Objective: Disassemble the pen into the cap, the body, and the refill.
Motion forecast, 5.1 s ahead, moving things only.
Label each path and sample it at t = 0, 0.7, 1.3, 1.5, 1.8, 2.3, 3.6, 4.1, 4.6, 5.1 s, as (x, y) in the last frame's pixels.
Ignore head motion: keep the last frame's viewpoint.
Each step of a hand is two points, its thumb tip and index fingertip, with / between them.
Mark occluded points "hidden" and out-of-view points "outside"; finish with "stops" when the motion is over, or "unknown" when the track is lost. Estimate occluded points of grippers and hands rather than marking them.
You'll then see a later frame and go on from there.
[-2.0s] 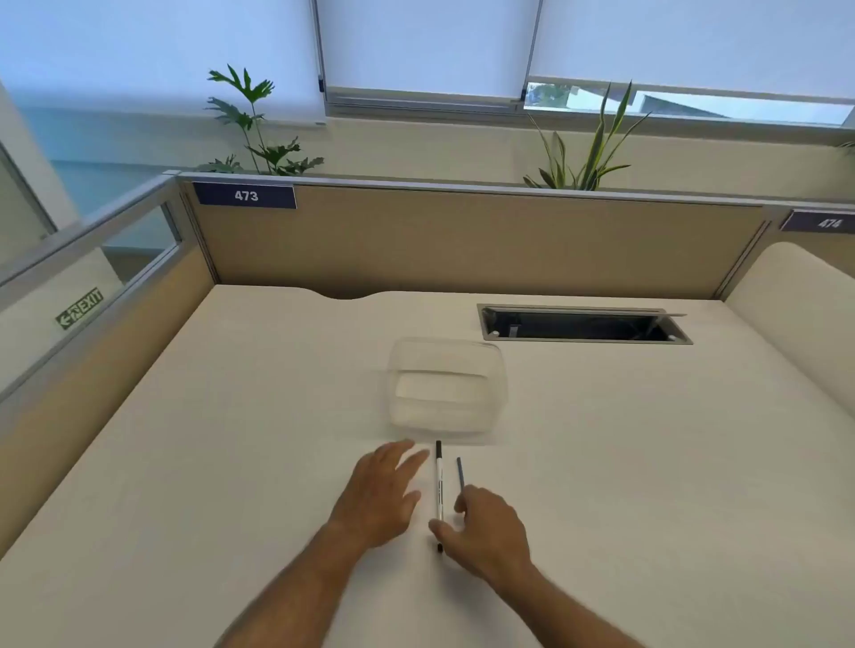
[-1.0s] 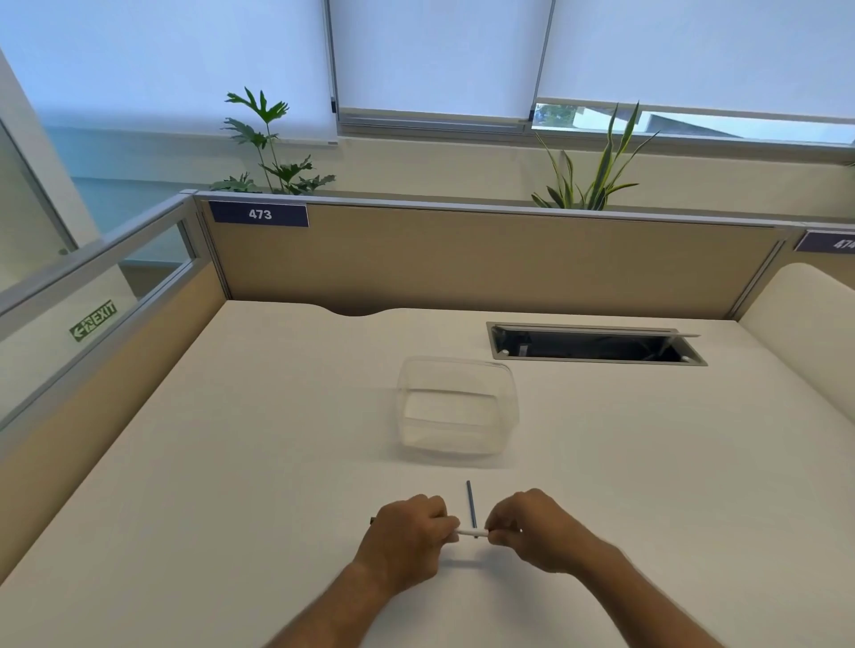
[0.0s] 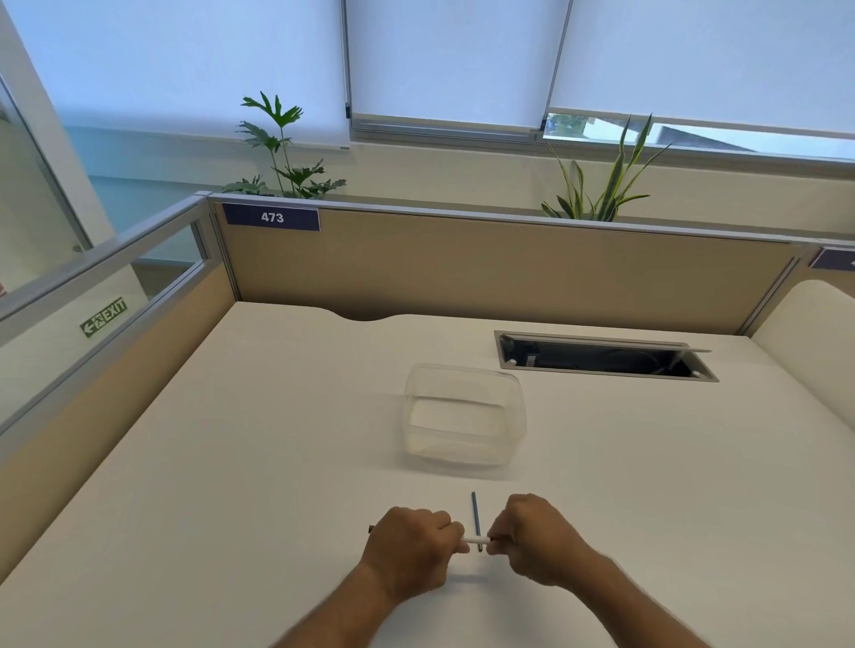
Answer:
white pen body with black cap: (468, 540) (466, 536) (474, 530) (473, 528) (469, 522) (475, 524) (459, 524) (465, 517) (464, 516) (450, 492)
black pen end plug: hidden hidden hidden hidden (487, 520) (494, 524) (488, 524) (481, 517) (480, 514) (514, 491)
left hand: (454, 559)/(435, 556) (463, 529)/(450, 543) (448, 529)/(457, 531) (439, 528)/(456, 532) (439, 522)/(454, 523) (465, 521)/(462, 520) (472, 521)/(460, 530) (465, 514)/(456, 518) (464, 513)/(456, 515) (453, 487)/(445, 492)
right hand: (490, 538)/(486, 537) (491, 550)/(496, 555) (494, 540)/(501, 544) (491, 547)/(496, 532) (478, 532)/(471, 502) (481, 531)/(485, 515) (477, 533)/(482, 511) (484, 518)/(486, 519) (482, 513)/(484, 521) (516, 510)/(516, 504)

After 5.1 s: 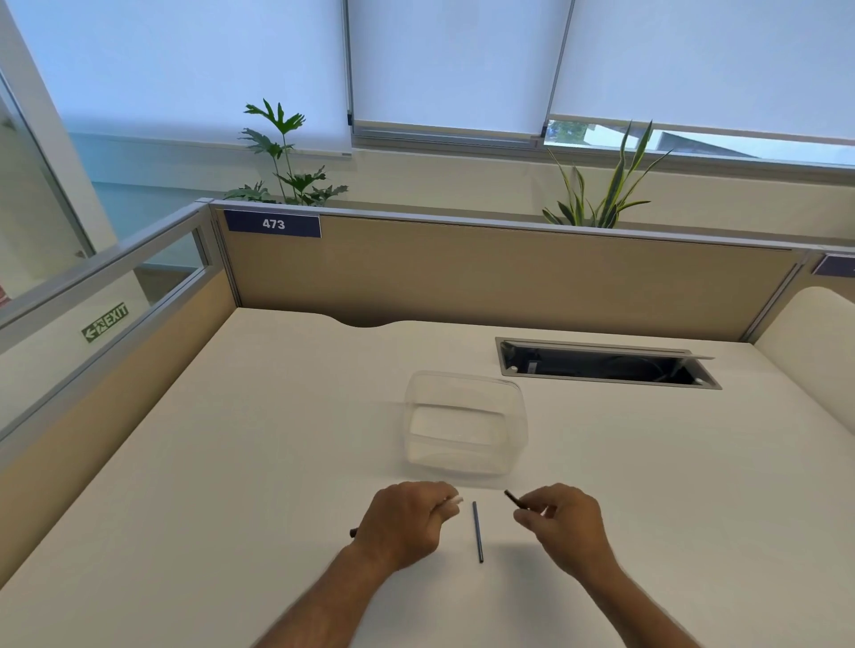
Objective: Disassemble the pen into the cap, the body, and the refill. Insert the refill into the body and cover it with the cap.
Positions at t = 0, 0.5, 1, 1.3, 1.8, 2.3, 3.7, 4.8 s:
white pen body with black cap: (450, 502) (429, 497) (450, 486) (456, 481) (474, 492) (459, 483) (454, 483) (452, 491)
black pen end plug: (516, 501) (524, 528) hidden hidden hidden hidden hidden hidden
left hand: (453, 498)/(445, 502) (448, 480)/(437, 479) (446, 461)/(436, 457) (430, 467)/(421, 468) (448, 533)/(440, 505) (416, 548)/(379, 503) (415, 545)/(378, 500) (415, 543)/(378, 493)
right hand: (518, 521)/(518, 515) (526, 543)/(524, 540) (466, 535)/(470, 510) (489, 498)/(492, 488) (483, 469)/(491, 460) (452, 472)/(465, 457) (451, 475)/(459, 471) (453, 482)/(460, 479)

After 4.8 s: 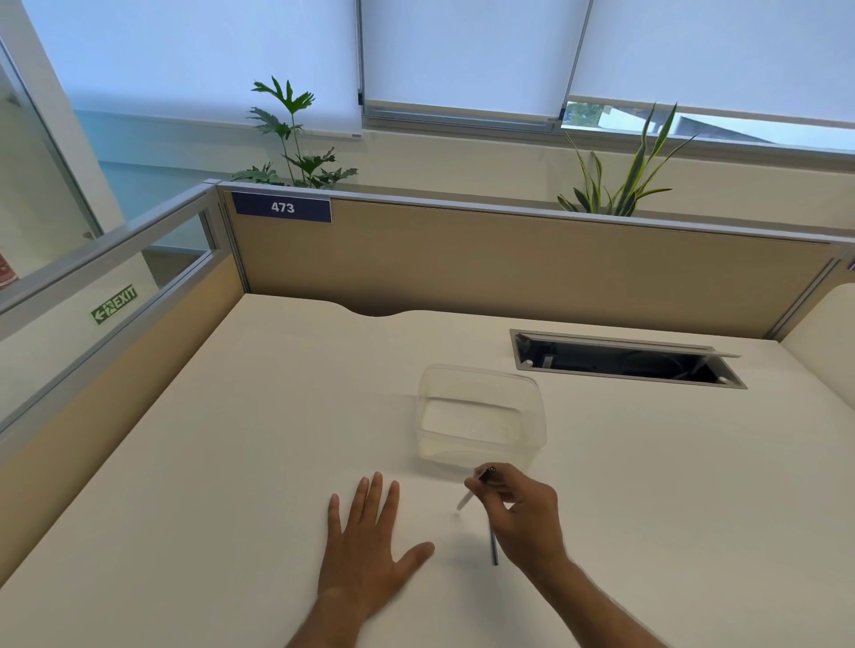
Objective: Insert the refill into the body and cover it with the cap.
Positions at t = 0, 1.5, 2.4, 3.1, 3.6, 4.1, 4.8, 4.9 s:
white pen body with black cap: (469, 493) (471, 487) (493, 468) (442, 460) (440, 482) (435, 461) (442, 467) (443, 467)
dark blue pen refill: hidden (443, 511) (445, 488) (457, 452) (479, 426) (484, 433) (486, 459) (486, 459)
left hand: (428, 544)/(390, 491) (452, 529)/(436, 486) (456, 484)/(456, 481) (471, 457)/(473, 454) (435, 462)/(451, 452) (439, 454)/(433, 435) (449, 461)/(449, 453) (450, 462)/(450, 454)
right hand: (470, 484)/(477, 481) (477, 472)/(480, 476) (507, 484)/(509, 479) (462, 484)/(466, 474) (486, 438)/(487, 435) (499, 416)/(501, 405) (478, 528)/(504, 524) (480, 538)/(506, 531)

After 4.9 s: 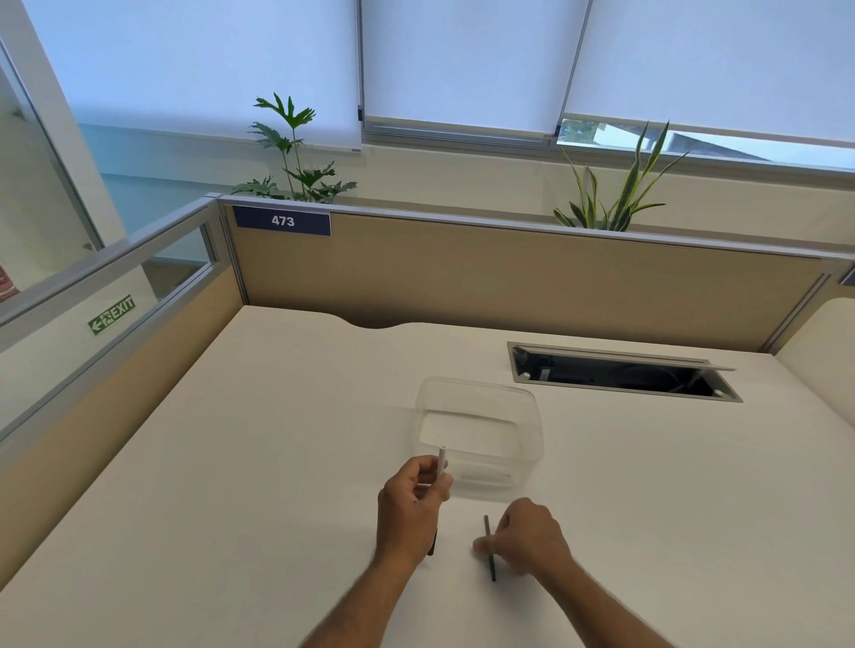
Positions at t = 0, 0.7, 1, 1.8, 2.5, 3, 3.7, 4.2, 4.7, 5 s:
white pen body with black cap: (440, 481) (442, 479) (454, 481) (463, 480) (454, 477) (453, 478) (446, 501) (455, 504) (457, 509) (461, 510)
black pen end plug: (540, 554) (540, 554) (540, 554) (540, 554) (540, 554) (541, 553) (511, 490) (511, 496) (514, 503) (510, 508)
blue pen refill: (489, 548) (482, 515) (500, 438) (484, 445) hidden hidden hidden hidden hidden hidden
left hand: (447, 475)/(447, 468) (447, 479)/(450, 469) (459, 482)/(464, 465) (472, 479)/(475, 460) (457, 481)/(466, 462) (452, 485)/(464, 466) (473, 493)/(480, 480) (480, 499)/(487, 486) (484, 506)/(489, 492) (484, 507)/(489, 494)
right hand: (477, 553)/(503, 546) (486, 524)/(488, 519) (492, 451)/(493, 441) (470, 458)/(475, 452) (528, 513)/(533, 517) (554, 579)/(562, 587) (508, 502)/(509, 493) (506, 507)/(507, 494) (504, 512)/(499, 499) (493, 522)/(489, 499)

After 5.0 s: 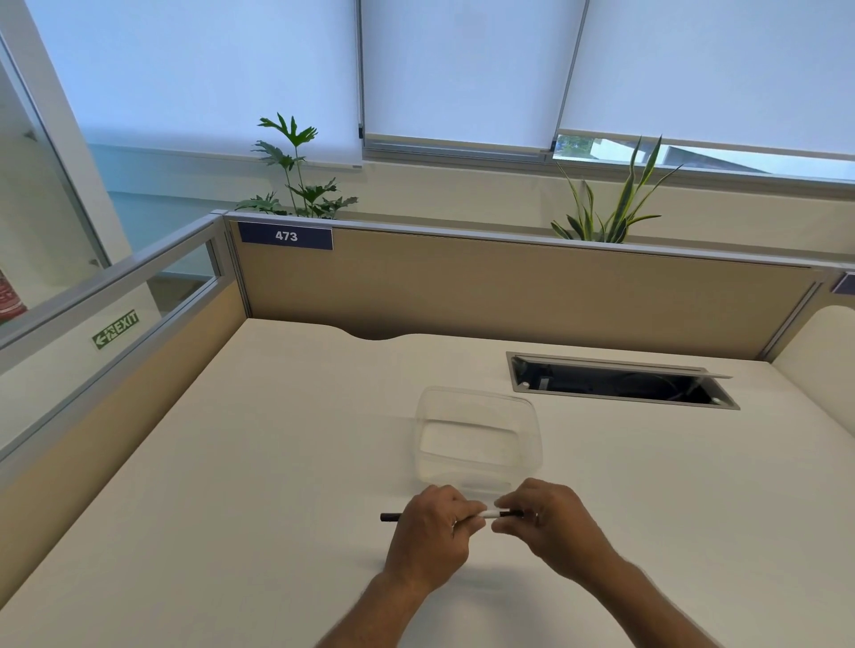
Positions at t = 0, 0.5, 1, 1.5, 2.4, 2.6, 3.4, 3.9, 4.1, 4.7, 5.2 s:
white pen body with black cap: (461, 517) (467, 519) (469, 519) (470, 514) (467, 516) (472, 517) (480, 516) (476, 512) (482, 511) (495, 518) (489, 508)
left hand: (484, 514)/(488, 500) (482, 513)/(493, 510) (486, 514)/(496, 513) (489, 512)/(495, 505) (481, 522)/(487, 512) (488, 514)/(493, 510) (491, 511)/(490, 515) (491, 508)/(491, 506) (487, 502)/(489, 512) (485, 509)/(489, 525) (495, 506)/(490, 502)
right hand: (493, 528)/(489, 506) (500, 527)/(494, 517) (502, 517)/(495, 521) (501, 512)/(495, 517) (495, 520)/(489, 529) (500, 527)/(499, 506) (504, 505)/(502, 523) (509, 501)/(509, 527) (516, 511)/(515, 524) (511, 501)/(520, 535) (509, 488)/(526, 542)

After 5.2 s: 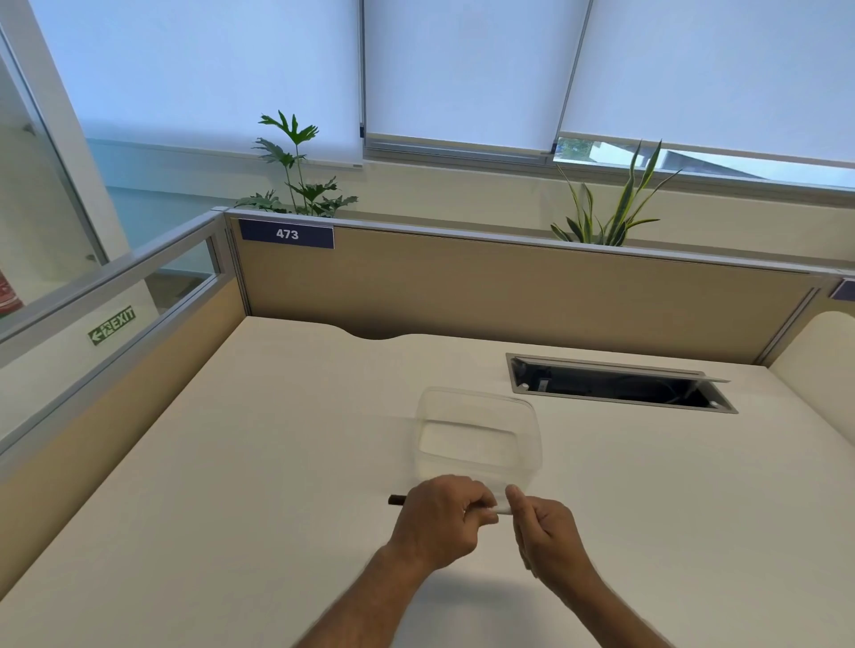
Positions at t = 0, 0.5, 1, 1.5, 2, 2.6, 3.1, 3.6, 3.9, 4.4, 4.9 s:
white pen body with black cap: (489, 509) (496, 517) (496, 516) (486, 509) (494, 520) (493, 530) (484, 500) (482, 498) (476, 485) (510, 492) (544, 501)
black pen end plug: hidden hidden hidden hidden hidden hidden hidden (507, 505) (501, 466) (528, 448) hidden
left hand: (495, 507)/(491, 503) (482, 507)/(484, 523) (494, 508)/(487, 514) (497, 507)/(486, 506) (488, 508)/(487, 536) (491, 525)/(483, 555) (482, 500)/(472, 502) (484, 496)/(470, 501) (497, 485)/(485, 482) (496, 530)/(466, 485) (474, 584)/(425, 519)
right hand: (510, 489)/(526, 544) (513, 506)/(520, 525) (511, 491)/(527, 532) (516, 486)/(516, 533) (509, 513)/(512, 525) (504, 510)/(523, 542) (503, 503)/(517, 528) (506, 488)/(510, 524) (504, 474)/(491, 476) (517, 455)/(502, 457) (555, 438)/(557, 490)

